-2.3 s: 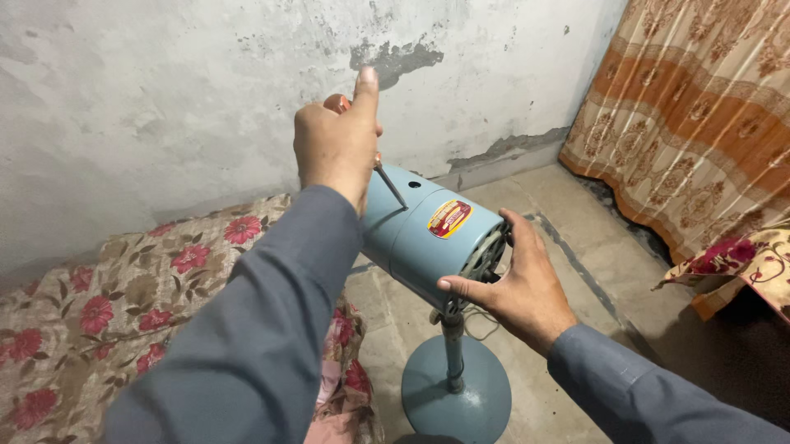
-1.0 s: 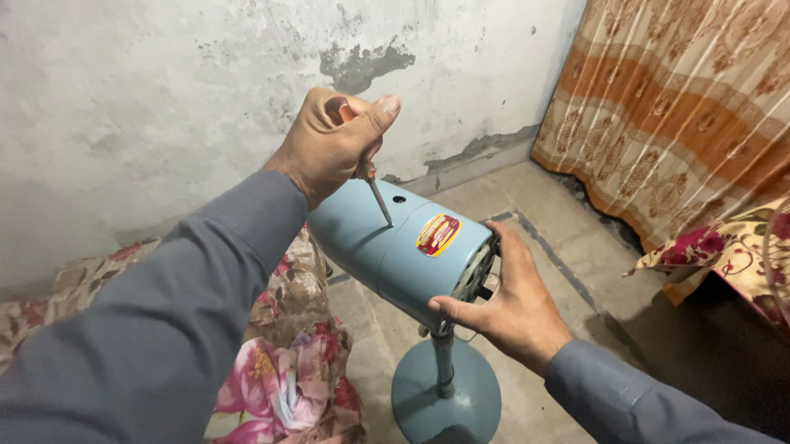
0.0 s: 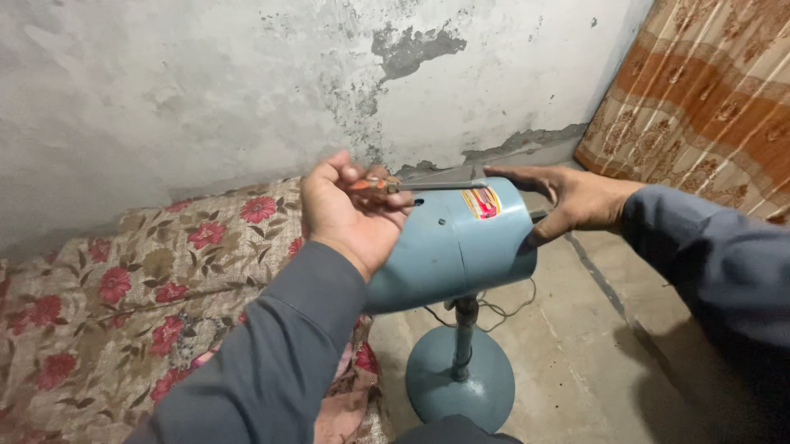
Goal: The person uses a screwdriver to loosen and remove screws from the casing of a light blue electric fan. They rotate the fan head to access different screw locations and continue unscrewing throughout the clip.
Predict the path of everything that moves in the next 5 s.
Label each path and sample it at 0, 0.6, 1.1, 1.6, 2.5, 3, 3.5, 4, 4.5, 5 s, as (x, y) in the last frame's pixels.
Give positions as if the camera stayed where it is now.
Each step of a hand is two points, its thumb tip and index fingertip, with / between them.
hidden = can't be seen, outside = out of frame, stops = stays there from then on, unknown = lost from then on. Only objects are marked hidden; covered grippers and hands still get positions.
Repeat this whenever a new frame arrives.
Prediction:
light blue pedestal fan: (442, 250) (437, 250) (437, 250) (423, 235) (487, 244) (530, 216) (498, 233) (399, 244) (371, 241) (372, 247)
orange-handled screwdriver: (401, 186) (428, 208) (430, 221) (344, 182) (329, 281) (385, 207) (367, 213) (241, 214) (202, 219) (224, 215)
small metal screw: hidden hidden hidden (492, 243) hidden hidden (484, 267) (457, 277) (396, 251) (395, 254)
left hand: (343, 163)/(345, 183) (386, 172)/(455, 160) (386, 193)/(420, 186) (377, 210)/(339, 191) (509, 294)/(425, 282) (546, 230)/(448, 211) (509, 242)/(421, 222) (415, 235)/(326, 211) (390, 222)/(312, 193) (396, 226)/(327, 189)
right hand: (531, 243)/(485, 166) (443, 211)/(433, 196) (475, 176)/(474, 169) (498, 246)/(490, 248) (523, 173)/(514, 181) (545, 187)/(534, 201) (498, 266)/(490, 268) (469, 278)/(460, 276) (400, 256)/(400, 250) (398, 260)/(398, 257)

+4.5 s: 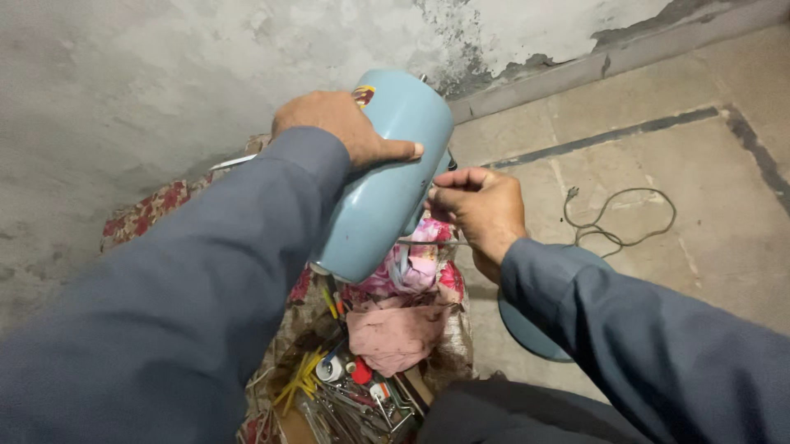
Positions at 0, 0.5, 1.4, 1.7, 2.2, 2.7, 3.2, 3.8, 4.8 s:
orange-handled screwdriver: (241, 160) (261, 155) (245, 159) (248, 156) (251, 156) (252, 157) (256, 159) (266, 154) (264, 161)
right hand: (435, 192)/(438, 185) (433, 196)/(435, 192) (432, 186)/(436, 185) (429, 188)/(432, 185) (426, 189)/(430, 188) (426, 190)/(430, 191) (428, 189)/(429, 196) (441, 174)/(433, 204) (432, 185)/(426, 204)

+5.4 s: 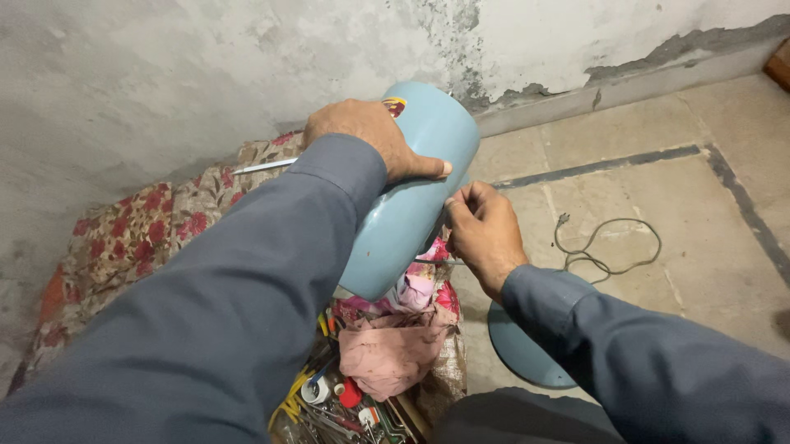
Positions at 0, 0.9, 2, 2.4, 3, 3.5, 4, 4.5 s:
light blue pedestal fan: (410, 194) (406, 196) (430, 203) (403, 206) (392, 199) stops
orange-handled screwdriver: (278, 164) (281, 166) (245, 107) (359, 21) (491, 250) (486, 255) (485, 242) (495, 253)
small metal screw: hidden hidden (448, 217) (441, 213) (432, 208) stops
left hand: (444, 175)/(370, 139) (443, 180)/(368, 147) (448, 201)/(420, 166) (432, 200)/(376, 139) (428, 185)/(352, 160) stops
right hand: (450, 201)/(450, 211) (448, 207)/(442, 226) (226, 69)/(235, 78) outside (490, 271)/(478, 244) (488, 260)/(477, 246) (499, 259)/(483, 232) (493, 264)/(506, 265)

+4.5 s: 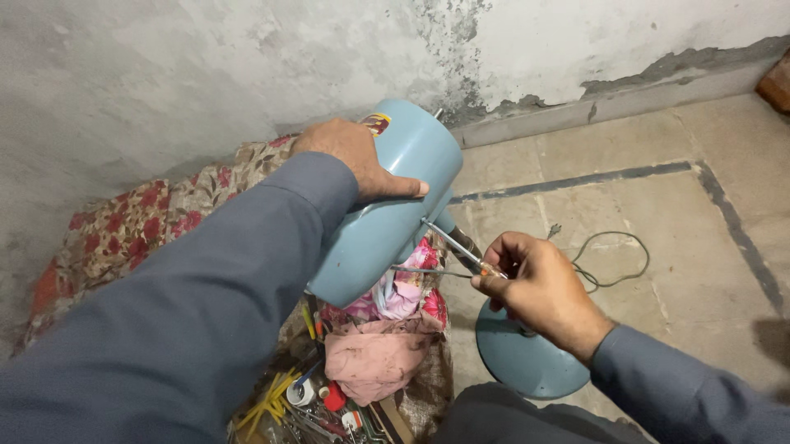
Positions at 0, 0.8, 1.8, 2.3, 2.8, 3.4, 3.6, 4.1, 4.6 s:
light blue pedestal fan: (388, 207) (388, 207) (394, 208) (411, 214) (417, 216) (422, 216) (421, 217) (442, 228) (489, 244)
orange-handled screwdriver: (481, 265) (487, 256) (477, 267) (484, 260) (490, 266) (498, 269) (498, 270) (526, 290) (610, 312)
small metal screw: (423, 220) (425, 220) (430, 220) (445, 227) (449, 231) (453, 231) (454, 230) hidden hidden
left hand: (422, 196)/(348, 166) (424, 199)/(351, 169) (432, 199)/(361, 158) (447, 203)/(373, 170) (452, 204)/(376, 168) (456, 206)/(379, 176) (456, 204)/(381, 176) (483, 225)/(407, 191) (523, 230)/(442, 201)
right hand: (479, 276)/(491, 277) (486, 276)/(489, 251) (485, 274)/(464, 253) (498, 281)/(474, 232) (484, 266)/(459, 233) (500, 267)/(472, 253) (501, 264)/(471, 257) (527, 284)/(504, 270) (614, 324)/(585, 297)

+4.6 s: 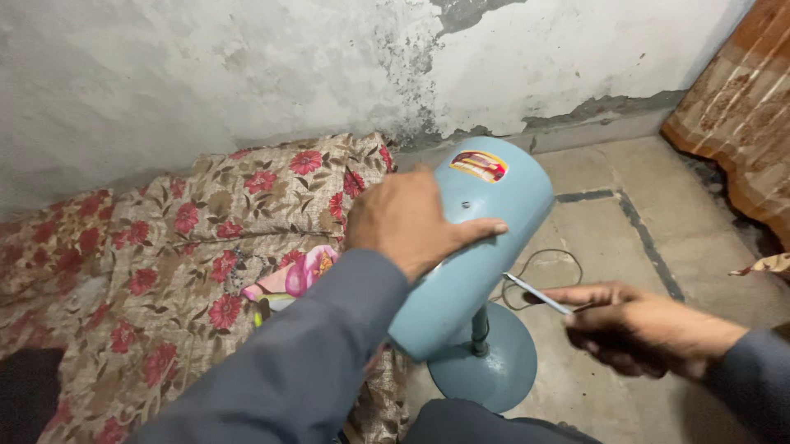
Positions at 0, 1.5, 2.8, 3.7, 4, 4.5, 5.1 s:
light blue pedestal fan: (469, 247) (478, 255) (476, 256) (516, 207) (514, 188) (488, 181) (510, 168)
orange-handled screwdriver: (568, 313) (510, 134) (639, 148) (569, 182) (559, 145) (547, 134) (608, 285)
left hand: (502, 233)/(425, 208) (471, 254)/(405, 216) (437, 292)/(401, 252) (642, 302)/(597, 311) (654, 230)/(624, 249) (601, 221)/(618, 219) (558, 267)/(580, 258)
right hand: (572, 323)/(546, 301) (525, 123)/(506, 62) (608, 174)/(603, 131) (585, 233)/(520, 152) (588, 181)/(513, 127) (547, 150)/(488, 113) (580, 301)/(584, 293)

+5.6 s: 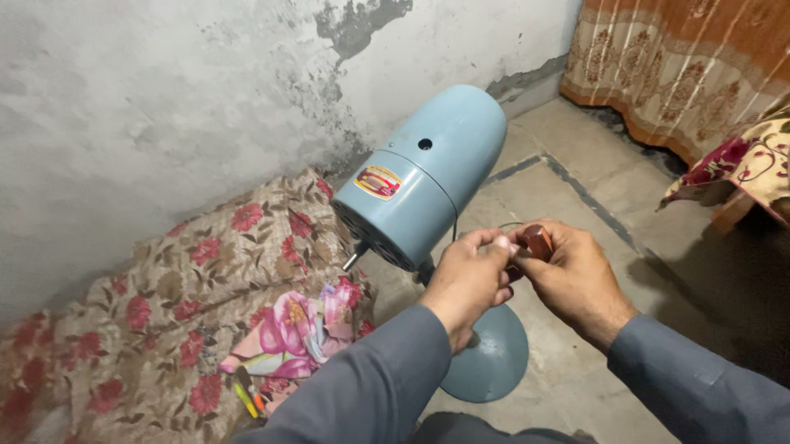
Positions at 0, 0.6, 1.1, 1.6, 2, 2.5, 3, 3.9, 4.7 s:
light blue pedestal fan: (422, 175) (446, 173) (382, 170) (333, 171) (332, 174) (340, 179) (336, 174) (355, 173) (346, 176)
orange-handled screwdriver: (536, 243) (529, 274) (500, 265) (421, 260) (402, 248) (403, 244) (398, 243) (413, 216) (404, 216)
small metal screw: (513, 253) (495, 232) (467, 228) (383, 230) (369, 213) (374, 211) (371, 207) hidden hidden
left hand: (506, 243)/(513, 237) (467, 249)/(467, 128) (404, 227)/(379, 126) (352, 224)/(311, 128) (351, 226)/(311, 131) (356, 229)/(317, 133) (353, 225)/(327, 138) (371, 222)/(349, 135) (362, 224)/(336, 138)
right hand: (512, 256)/(504, 244) (505, 235)/(500, 232) (475, 232)/(471, 225) (392, 231)/(392, 224) (376, 214)/(376, 210) (381, 211)/(378, 211) (379, 207)/(376, 205) (389, 210)/(392, 212) (381, 208)/(383, 211)

